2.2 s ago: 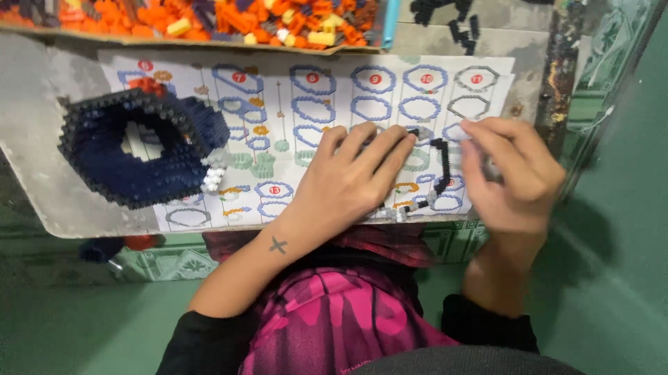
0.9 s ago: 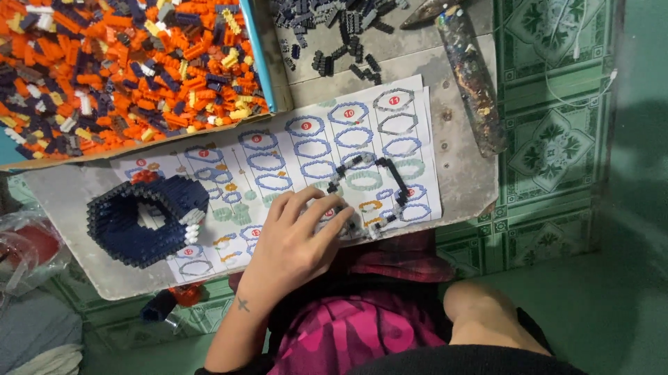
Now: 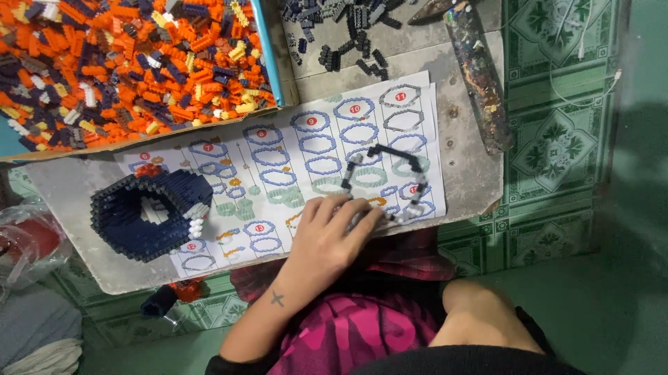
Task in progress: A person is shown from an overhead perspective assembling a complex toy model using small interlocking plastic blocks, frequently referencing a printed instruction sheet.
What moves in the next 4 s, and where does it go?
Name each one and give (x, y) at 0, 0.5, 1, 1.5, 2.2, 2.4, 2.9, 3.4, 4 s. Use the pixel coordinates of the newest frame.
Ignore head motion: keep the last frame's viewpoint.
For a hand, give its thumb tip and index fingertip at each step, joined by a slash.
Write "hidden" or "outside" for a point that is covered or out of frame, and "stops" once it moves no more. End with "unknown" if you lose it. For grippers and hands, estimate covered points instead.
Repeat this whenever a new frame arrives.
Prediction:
left hand: (374, 220)/(378, 212) (351, 199)/(356, 181) (346, 192)/(357, 171) (350, 191)/(359, 166) (301, 238)/(308, 216) (164, 239)/(171, 222) outside (165, 69)/(167, 32) outside

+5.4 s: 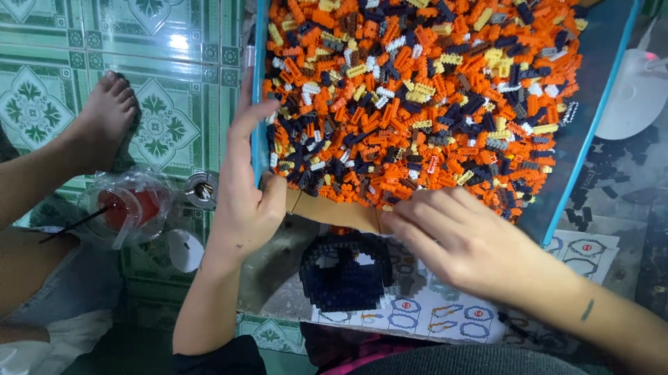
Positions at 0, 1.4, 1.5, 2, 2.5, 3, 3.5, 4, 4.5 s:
left hand: (273, 169)/(277, 104) (272, 171)/(257, 91) (271, 170)/(261, 93) (269, 170)/(269, 99) (268, 168)/(272, 103) (267, 169)/(271, 103) (323, 160)/(339, 145) (338, 146)/(335, 144) (356, 142)/(368, 137)
right hand: (403, 232)/(387, 210) (413, 212)/(374, 181) (425, 220)/(389, 189) (432, 215)/(416, 195) (381, 122)/(406, 131) (390, 117)/(408, 128) (437, 211)/(446, 206) (448, 203)/(432, 177) (456, 210)/(453, 195)

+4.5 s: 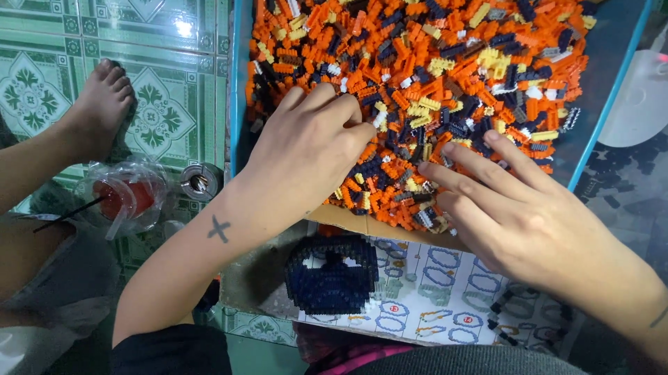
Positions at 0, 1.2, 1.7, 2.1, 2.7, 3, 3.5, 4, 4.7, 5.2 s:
handful of mixed blocks: hidden hidden hidden hidden hidden hidden hidden (361, 29) (423, 112) (420, 111)
left hand: (346, 140)/(358, 134) (287, 61)/outside (334, 174)/(363, 114) (347, 209)/(380, 154) (326, 119)/(342, 72) (350, 71)/outside (362, 106)/outside (392, 71)/(387, 60) (446, 75)/(472, 90) (443, 76)/(485, 79)
right hand: (446, 216)/(444, 199) (446, 214)/(443, 193) (444, 212)/(437, 190) (446, 213)/(436, 186) (447, 216)/(439, 194) (453, 216)/(447, 200) (454, 219)/(451, 206) (453, 220)/(449, 205) (465, 215)/(456, 207) (465, 225)/(472, 231)

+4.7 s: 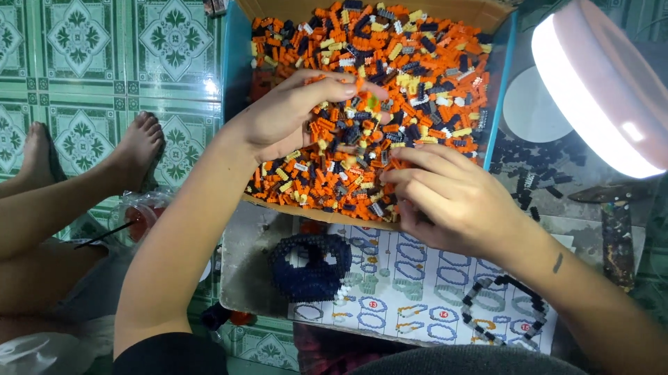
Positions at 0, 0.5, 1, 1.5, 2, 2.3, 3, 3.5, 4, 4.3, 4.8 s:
handful of mixed blocks: (350, 117) (343, 114) (337, 107) (328, 103) hidden hidden hidden hidden hidden hidden hidden
left hand: (354, 88)/(387, 100) (347, 88)/(389, 90) (334, 75)/(382, 85) (341, 73)/(368, 57) (356, 66)/(372, 45) (436, 91)/(440, 56) (337, 139)/(327, 116) (350, 81)/(343, 91) (339, 74)/(349, 51) (355, 72)/(358, 66) (358, 72)/(364, 74)
right hand: (401, 197)/(391, 189) (397, 203)/(403, 207) (395, 202)/(397, 200) (390, 214)/(392, 206) (384, 210)/(388, 205) (386, 210)/(391, 203) (391, 211)/(393, 205) (392, 212)/(398, 205) stops

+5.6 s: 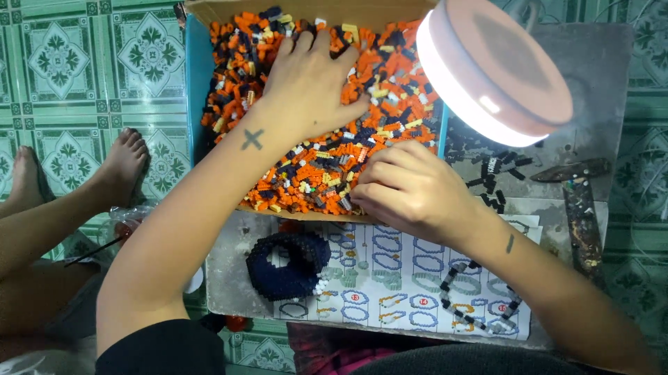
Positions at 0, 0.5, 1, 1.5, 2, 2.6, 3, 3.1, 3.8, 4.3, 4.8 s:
handful of mixed blocks: hidden hidden (338, 91) (326, 82) (319, 74) hidden hidden hidden hidden hidden hidden
handful of mixed blocks: hidden hidden hidden hidden hidden hidden hidden hidden (324, 83) (330, 70) (318, 61)
left hand: (373, 95)/(356, 44) (372, 104)/(361, 70) (354, 47)/(367, 58) (333, 23)/(375, 66) (336, 27)/(366, 61) (428, 93)/(424, 54) (426, 126)/(421, 71) (422, 129)/(407, 85) (346, 56)/(354, 62) (331, 30)/(372, 50) (311, 11)/(373, 34)

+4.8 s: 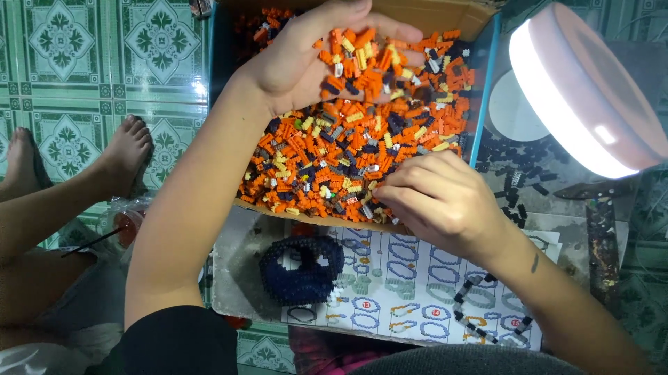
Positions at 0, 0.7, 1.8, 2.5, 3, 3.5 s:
left hand: (364, 11)/(420, 39) outside/(417, 24) (379, 150)/(399, 92) (378, 142)/(397, 112) (364, 152)/(382, 107) (406, 116)/(415, 108)
right hand: (377, 203)/(379, 192) (381, 197)/(382, 193) (408, 281)/(402, 274) (409, 275)/(401, 267) stops

